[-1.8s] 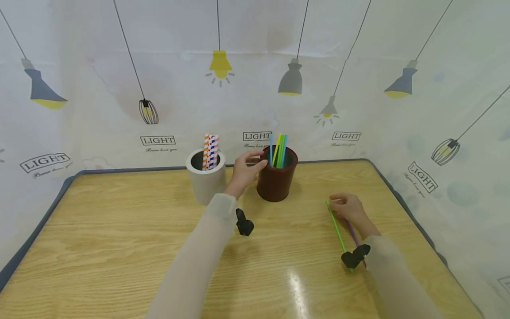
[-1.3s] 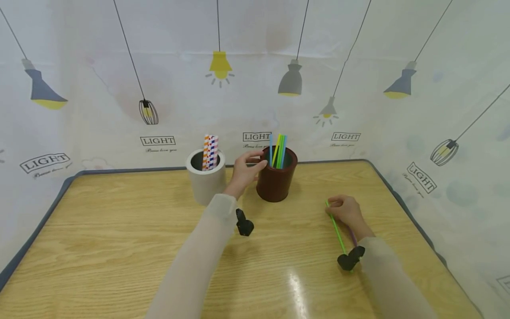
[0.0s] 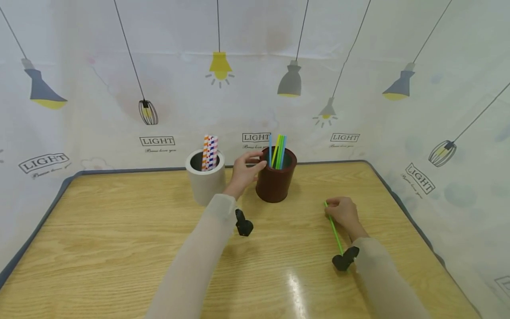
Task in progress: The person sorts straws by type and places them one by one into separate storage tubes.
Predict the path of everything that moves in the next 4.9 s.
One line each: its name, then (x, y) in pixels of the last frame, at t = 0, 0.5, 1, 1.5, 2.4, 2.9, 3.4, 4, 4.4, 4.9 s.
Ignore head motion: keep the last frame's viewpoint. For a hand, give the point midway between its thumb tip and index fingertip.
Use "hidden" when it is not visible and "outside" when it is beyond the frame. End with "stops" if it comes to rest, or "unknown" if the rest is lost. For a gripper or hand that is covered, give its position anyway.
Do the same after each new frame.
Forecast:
green plastic straw: (335, 236) (335, 231) (329, 213) (323, 199) (309, 165) (307, 143) (306, 127) (300, 142) (294, 153) (288, 161)
right hand: (324, 204) (323, 196) (322, 180) (321, 166) (312, 135) (312, 113) (315, 99) (311, 114) (306, 126) (296, 134)

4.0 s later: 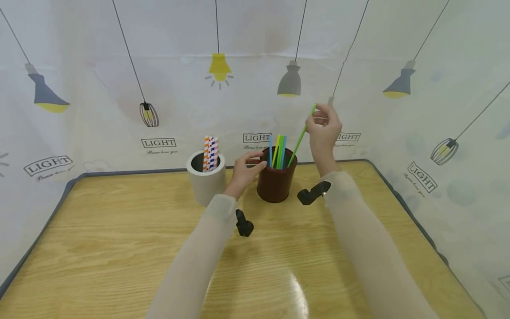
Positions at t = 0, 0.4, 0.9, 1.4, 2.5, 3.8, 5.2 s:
green plastic straw: (300, 142) (294, 153) (289, 161) (286, 163) hidden hidden hidden
right hand: (310, 114) (306, 125) (297, 134) (291, 140) (292, 141) (332, 173) (339, 206)

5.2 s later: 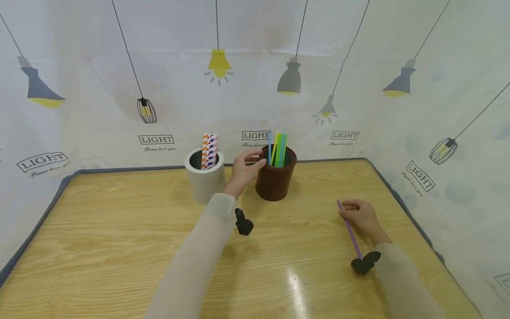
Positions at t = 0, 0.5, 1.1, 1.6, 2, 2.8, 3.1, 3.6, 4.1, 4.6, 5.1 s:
purple plastic straw: (352, 234) (353, 234) (358, 232) (354, 223) (343, 214) (320, 187) (314, 175) (308, 149) (306, 128) (302, 135) (295, 148)
right hand: (338, 205) (338, 205) (338, 203) (336, 191) (330, 180) (317, 158) (313, 147) (311, 123) (313, 103) (310, 112) (303, 125)

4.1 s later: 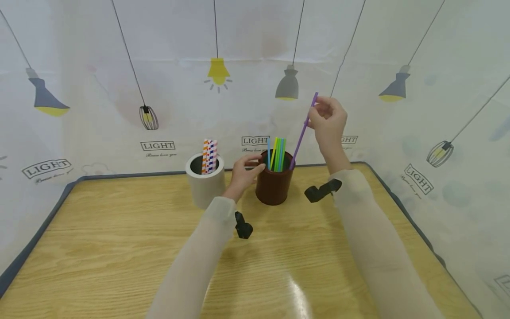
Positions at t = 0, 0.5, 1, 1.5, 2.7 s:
purple plastic straw: (303, 132) (299, 139) (293, 151) (288, 160) (284, 164)
right hand: (310, 108) (307, 116) (301, 130) (295, 138) (286, 148)

